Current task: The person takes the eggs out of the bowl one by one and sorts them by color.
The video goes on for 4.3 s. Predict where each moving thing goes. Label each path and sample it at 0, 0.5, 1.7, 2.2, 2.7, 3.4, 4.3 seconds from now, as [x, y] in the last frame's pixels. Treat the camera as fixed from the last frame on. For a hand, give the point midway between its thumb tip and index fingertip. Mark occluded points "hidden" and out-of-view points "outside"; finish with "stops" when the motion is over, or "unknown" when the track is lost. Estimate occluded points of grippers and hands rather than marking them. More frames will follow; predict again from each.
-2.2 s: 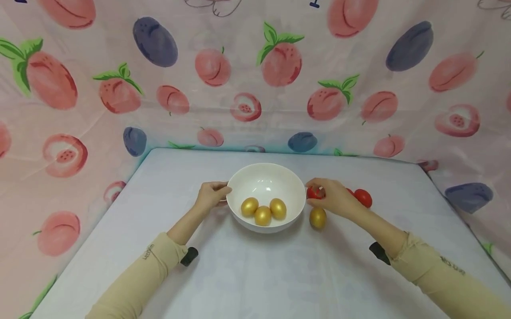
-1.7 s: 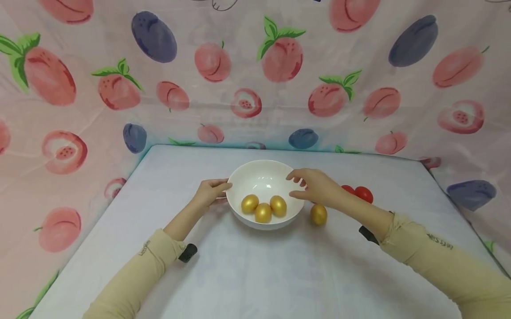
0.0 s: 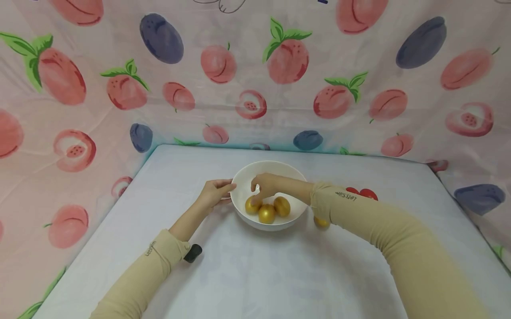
golden egg: [252, 206] [251, 207] [253, 201] [257, 198] [265, 197] [276, 197] [315, 212]
right hand: [253, 197] [253, 203] [253, 201] [256, 199] [263, 197] [274, 197] [315, 212]

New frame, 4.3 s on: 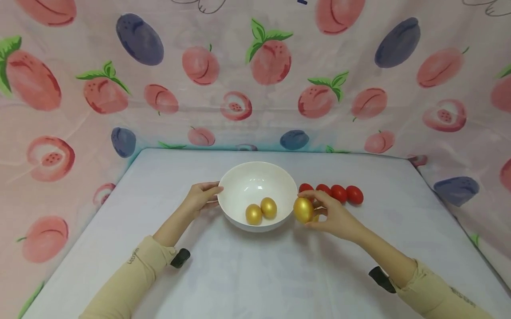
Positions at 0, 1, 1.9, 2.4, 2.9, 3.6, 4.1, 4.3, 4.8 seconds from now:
golden egg: [303, 209] [330, 211] [327, 215] [326, 215] stops
right hand: [302, 209] [330, 211] [326, 215] [325, 213] [324, 209] [319, 200] [303, 197] [297, 195] [281, 193]

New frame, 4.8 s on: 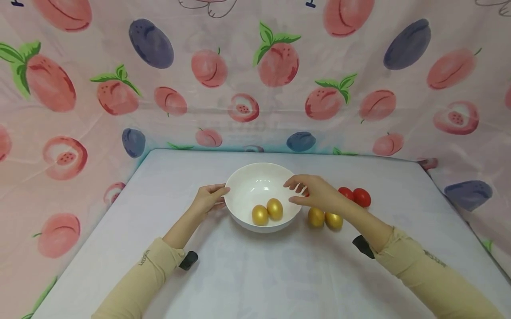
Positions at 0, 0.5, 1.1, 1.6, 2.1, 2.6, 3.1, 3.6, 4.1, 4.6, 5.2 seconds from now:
golden egg: [275, 209] [275, 209] [275, 209] [275, 209] [274, 209] [273, 209] [273, 208] [273, 206] [274, 201] [278, 203] [292, 208]
right hand: [287, 194] [273, 192] [270, 193] [273, 199] [272, 209] [271, 210] [271, 211] [271, 208] [272, 202] [276, 203] [288, 209]

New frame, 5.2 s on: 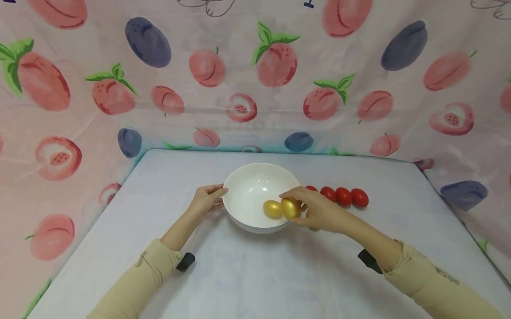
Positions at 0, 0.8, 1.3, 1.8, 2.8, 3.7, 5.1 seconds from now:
golden egg: [291, 208] [315, 211] [335, 217] [350, 218] stops
right hand: [287, 210] [312, 212] [333, 218] [347, 220] [345, 219] [346, 217] [331, 197]

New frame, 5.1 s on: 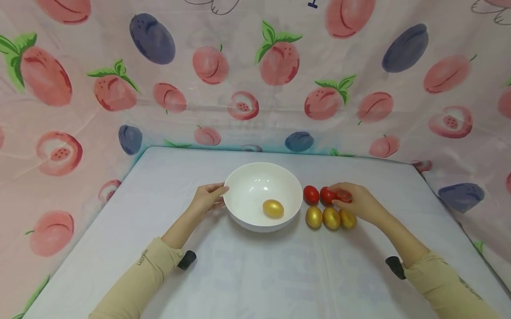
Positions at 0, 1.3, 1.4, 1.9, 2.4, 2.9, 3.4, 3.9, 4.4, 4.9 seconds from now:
golden egg: [273, 209] [273, 209] [273, 209] [273, 209] [273, 209] [273, 209] [273, 208] [272, 203] [277, 198] [284, 192]
right hand: [332, 197] [286, 188] [283, 188] [271, 196] [268, 205] [267, 209] [267, 210] [268, 204] [272, 199] [279, 192]

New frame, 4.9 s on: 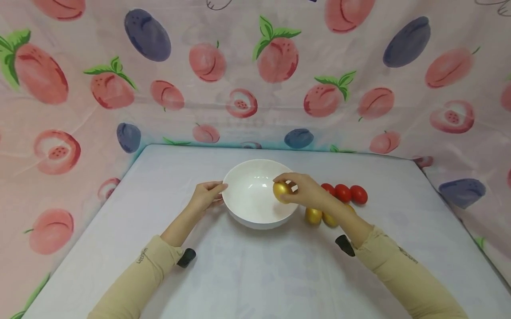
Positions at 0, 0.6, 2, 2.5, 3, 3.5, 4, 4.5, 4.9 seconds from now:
golden egg: [282, 191] [296, 190] [347, 210] [360, 209] [365, 209] [365, 215] stops
right hand: [278, 190] [292, 189] [342, 210] [356, 207] [360, 208] [359, 213] [359, 213] [360, 213] [362, 210]

